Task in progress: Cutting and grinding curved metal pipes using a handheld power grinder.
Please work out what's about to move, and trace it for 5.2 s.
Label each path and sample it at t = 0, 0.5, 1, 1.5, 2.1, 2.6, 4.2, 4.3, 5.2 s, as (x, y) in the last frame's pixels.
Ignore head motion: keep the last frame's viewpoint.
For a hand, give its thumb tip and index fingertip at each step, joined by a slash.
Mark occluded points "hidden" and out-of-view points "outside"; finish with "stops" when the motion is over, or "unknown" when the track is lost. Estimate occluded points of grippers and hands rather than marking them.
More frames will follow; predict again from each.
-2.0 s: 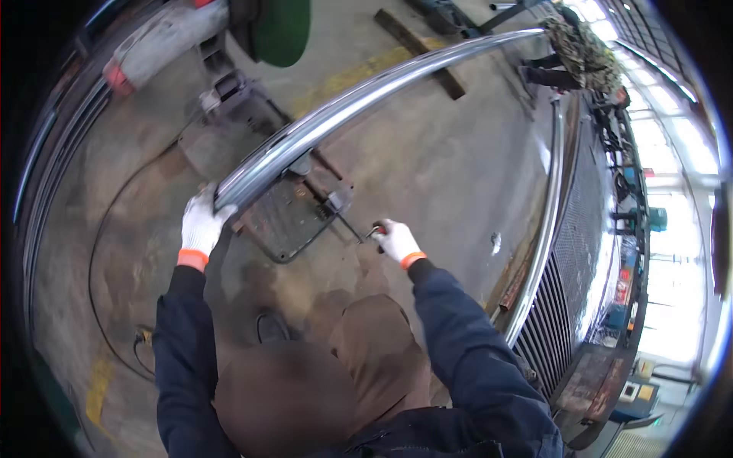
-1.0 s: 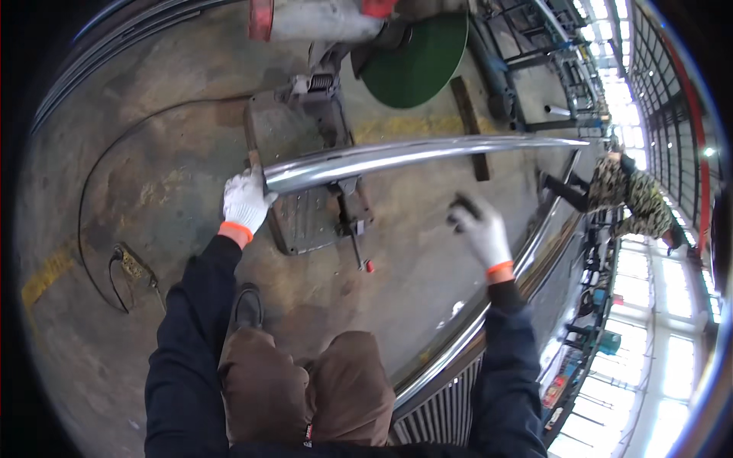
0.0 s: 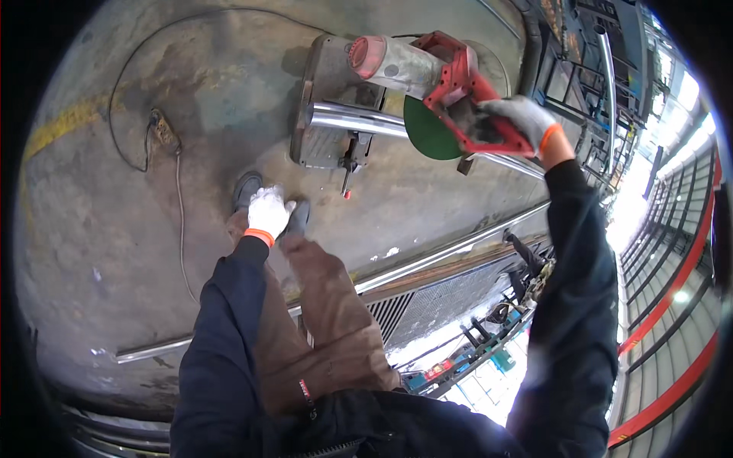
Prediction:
chop saw with red handle and green disc: (447, 86) (422, 98) (413, 102) (413, 104) (414, 100) (413, 98) (415, 99) (415, 99) (404, 104)
left hand: (290, 205)/(277, 186) (281, 236)/(263, 217) (278, 246)/(261, 227) (261, 254)/(243, 235) (248, 256)/(232, 238) (249, 252)/(232, 235) (266, 242)/(250, 227) stops
right hand: (487, 109)/(481, 100) (451, 123)/(446, 129) (434, 137)/(433, 142) (427, 147)/(430, 146) (427, 149)/(428, 144) (425, 149)/(428, 144) (425, 151)/(425, 144) stops

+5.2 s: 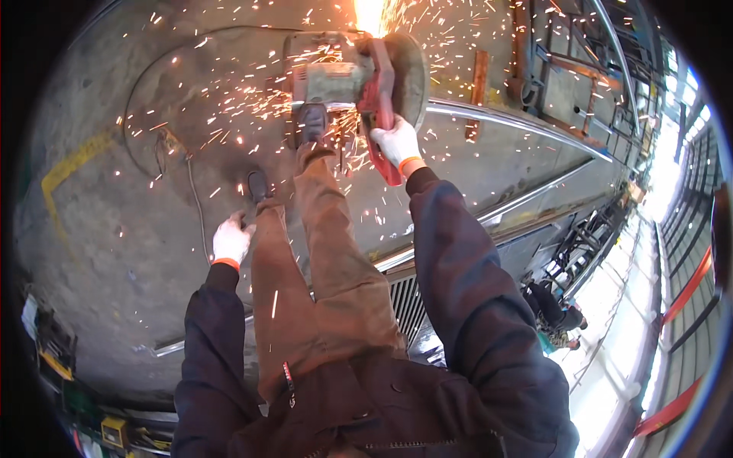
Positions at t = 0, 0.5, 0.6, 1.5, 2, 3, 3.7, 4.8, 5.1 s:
right hand: (376, 128)/(385, 117) (374, 132)/(385, 121) (374, 134)/(385, 123) (372, 134)/(383, 122) (369, 136)/(380, 122) (365, 140)/(374, 127) stops

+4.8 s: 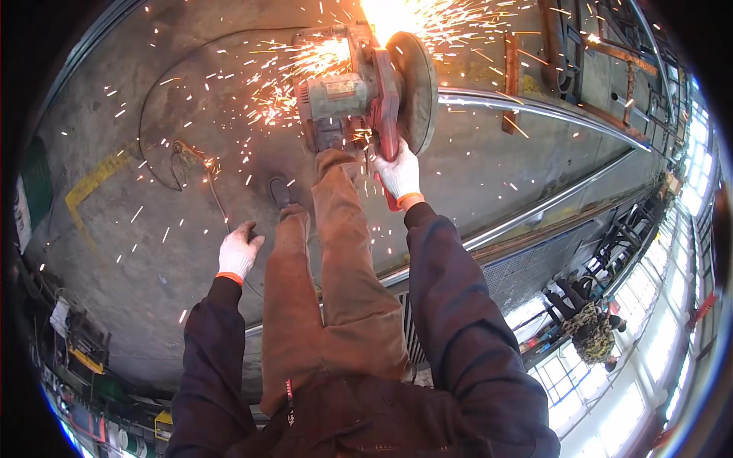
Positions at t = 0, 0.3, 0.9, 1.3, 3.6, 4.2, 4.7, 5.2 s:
chop saw with red handle and green disc: (376, 94) (378, 95) (380, 95) (383, 96) outside outside (415, 3) (416, 6)
short steel pipe piece: hidden hidden hidden hidden (347, 108) (345, 104) (362, 124) (53, 245)
left hand: (260, 238)/(251, 224) (260, 238)/(250, 224) (259, 239)/(250, 225) (255, 237)/(246, 223) (328, 117)/(325, 124) (337, 109)/(326, 112) (360, 139)/(349, 146) (42, 262)/(45, 267)

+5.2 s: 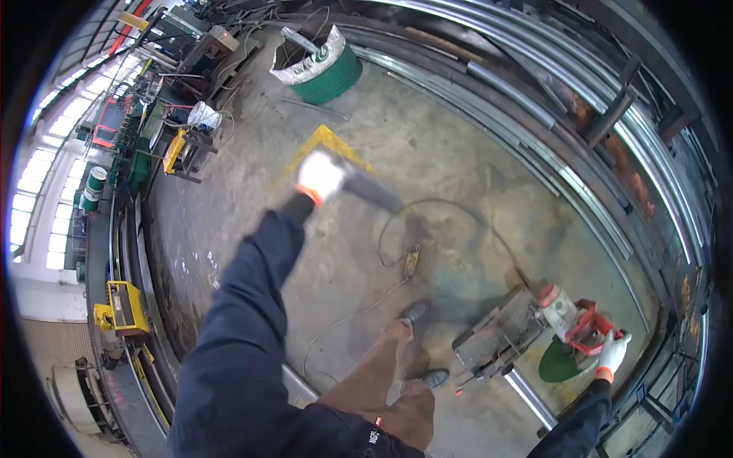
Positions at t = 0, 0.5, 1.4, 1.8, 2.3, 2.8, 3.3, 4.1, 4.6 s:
long shiny steel pipe: (533, 401) (533, 401) (533, 401) (533, 401) (533, 401) (533, 401) (533, 401) (533, 401) outside
chop saw with red handle and green disc: (575, 330) (574, 327) (591, 319) stops
left hand: (348, 169)/(339, 168) (315, 185)/(304, 181) (482, 447)/(490, 428) outside/(528, 445) outside outside outside unknown
right hand: (615, 330)/(623, 332) (611, 328)/(618, 327) outside outside outside unknown

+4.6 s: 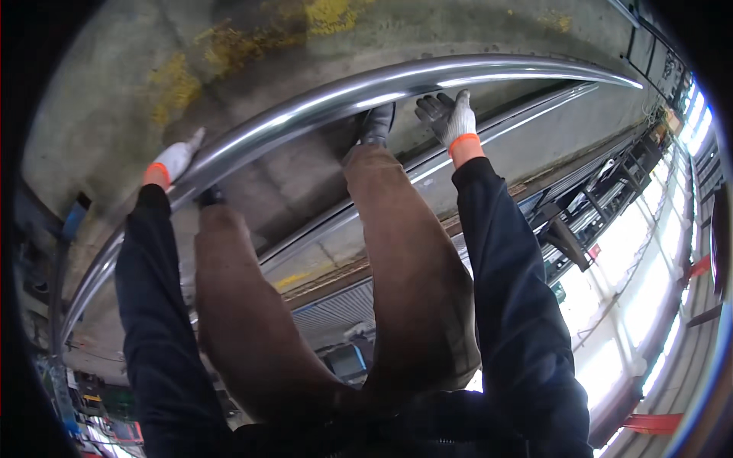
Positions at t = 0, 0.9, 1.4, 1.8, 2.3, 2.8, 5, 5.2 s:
long shiny steel pipe: (326, 103) (530, 152) (648, 216) (642, 215) (651, 151) (710, 203) hidden hidden
left hand: (205, 130)/(197, 153) (205, 307)/(188, 323) outside outside unknown
right hand: (467, 89)/(436, 89) (553, 153)/(529, 126) (634, 230)/(632, 206) (639, 157)/(631, 135) (644, 141)/(634, 120) (693, 180)/(685, 155) unknown

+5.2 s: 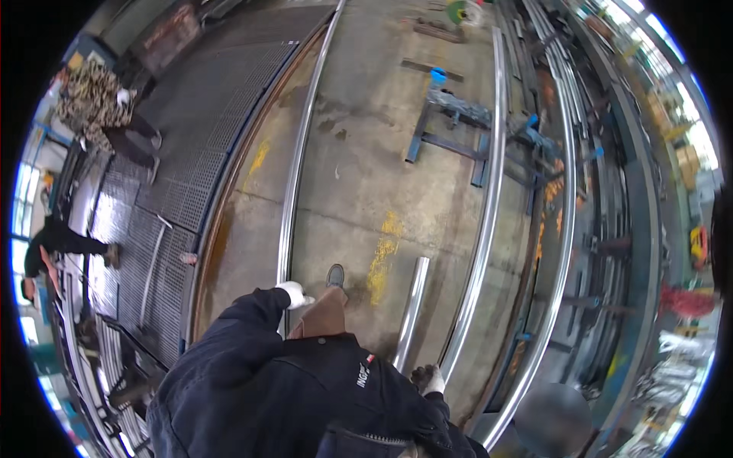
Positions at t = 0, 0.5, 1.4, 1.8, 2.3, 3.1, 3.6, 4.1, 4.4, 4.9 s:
left hand: (314, 300)/(301, 298) (288, 199)/(282, 208) (322, 97)/(317, 109) (331, 61)/(326, 70) (346, 26)/(344, 31) outside outside outside outside outside
right hand: (435, 366)/(427, 366) (415, 234)/(412, 239) (413, 58)/(418, 62) (386, 22)/(388, 25) outside outside outside outside stops

